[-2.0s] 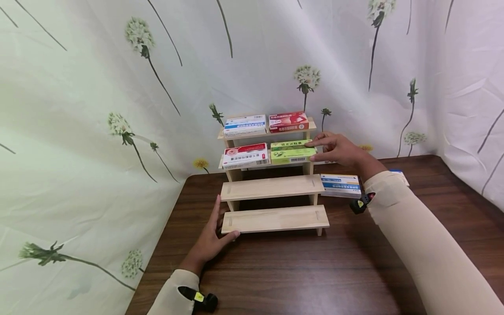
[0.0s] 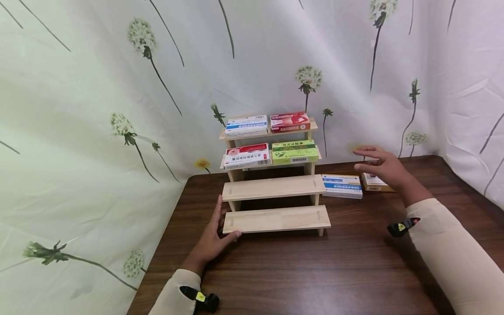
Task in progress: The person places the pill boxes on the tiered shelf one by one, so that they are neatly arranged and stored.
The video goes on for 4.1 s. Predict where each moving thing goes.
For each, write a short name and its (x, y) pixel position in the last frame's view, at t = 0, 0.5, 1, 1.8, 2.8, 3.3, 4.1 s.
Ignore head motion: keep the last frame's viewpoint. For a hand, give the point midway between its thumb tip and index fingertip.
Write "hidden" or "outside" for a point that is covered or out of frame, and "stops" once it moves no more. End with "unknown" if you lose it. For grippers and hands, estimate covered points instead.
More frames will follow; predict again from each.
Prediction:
right hand: (344, 159) (365, 159) (381, 163) (388, 171) (385, 179) (386, 178) (388, 175)

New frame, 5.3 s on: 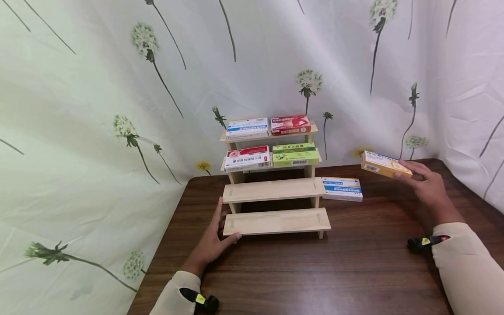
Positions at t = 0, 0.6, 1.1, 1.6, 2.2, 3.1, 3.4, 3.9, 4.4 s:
white and orange vitamin D box: (386, 165) (382, 155) (378, 148) (361, 142) (335, 146) (296, 164) (288, 166) (269, 179) (259, 186)
right hand: (386, 166) (384, 158) (379, 151) (362, 144) (337, 149) (300, 166) (291, 169) (273, 179) (260, 187)

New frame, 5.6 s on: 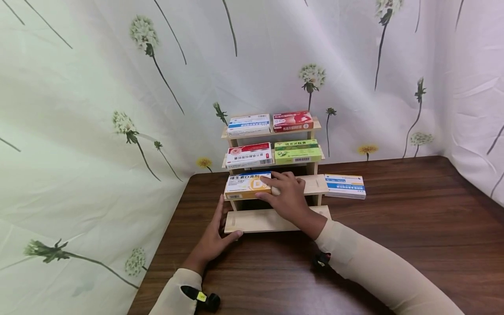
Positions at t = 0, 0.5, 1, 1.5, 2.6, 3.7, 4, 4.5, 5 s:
right hand: (248, 186) (247, 186) (247, 186) (247, 186) (255, 190) (287, 188) (294, 189) (311, 186) (327, 171)

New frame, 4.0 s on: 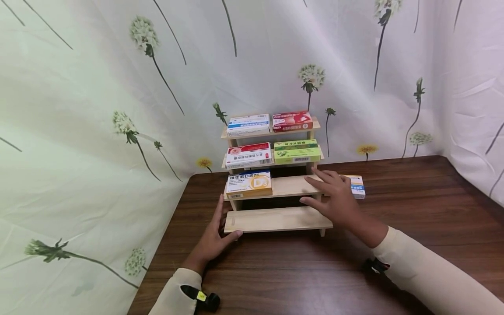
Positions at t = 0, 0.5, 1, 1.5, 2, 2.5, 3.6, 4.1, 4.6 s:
white and blue pill box: (356, 186) (356, 186) (356, 186) (356, 186) (356, 186) (356, 186) (343, 186) stops
right hand: (294, 189) (311, 185) (326, 171) (336, 167) (339, 176) (340, 179) (342, 187) stops

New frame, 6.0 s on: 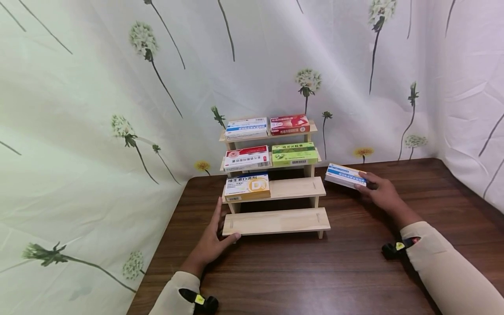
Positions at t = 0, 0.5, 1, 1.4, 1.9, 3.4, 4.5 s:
white and blue pill box: (346, 177) (348, 170) (347, 165) (349, 163) (351, 157) (331, 148) (311, 167)
right hand: (346, 178) (349, 173) (349, 168) (349, 166) (353, 160) (335, 151) (316, 171)

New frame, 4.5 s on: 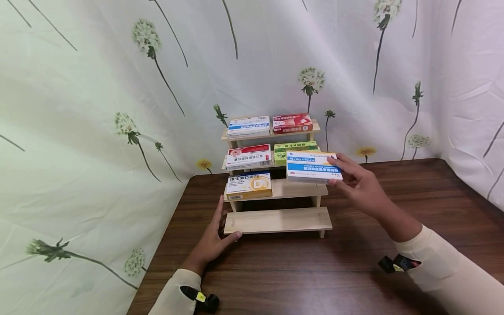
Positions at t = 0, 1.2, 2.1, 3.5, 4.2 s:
white and blue pill box: (313, 166) (306, 182) (302, 183) stops
right hand: (318, 170) (310, 184) (305, 184) stops

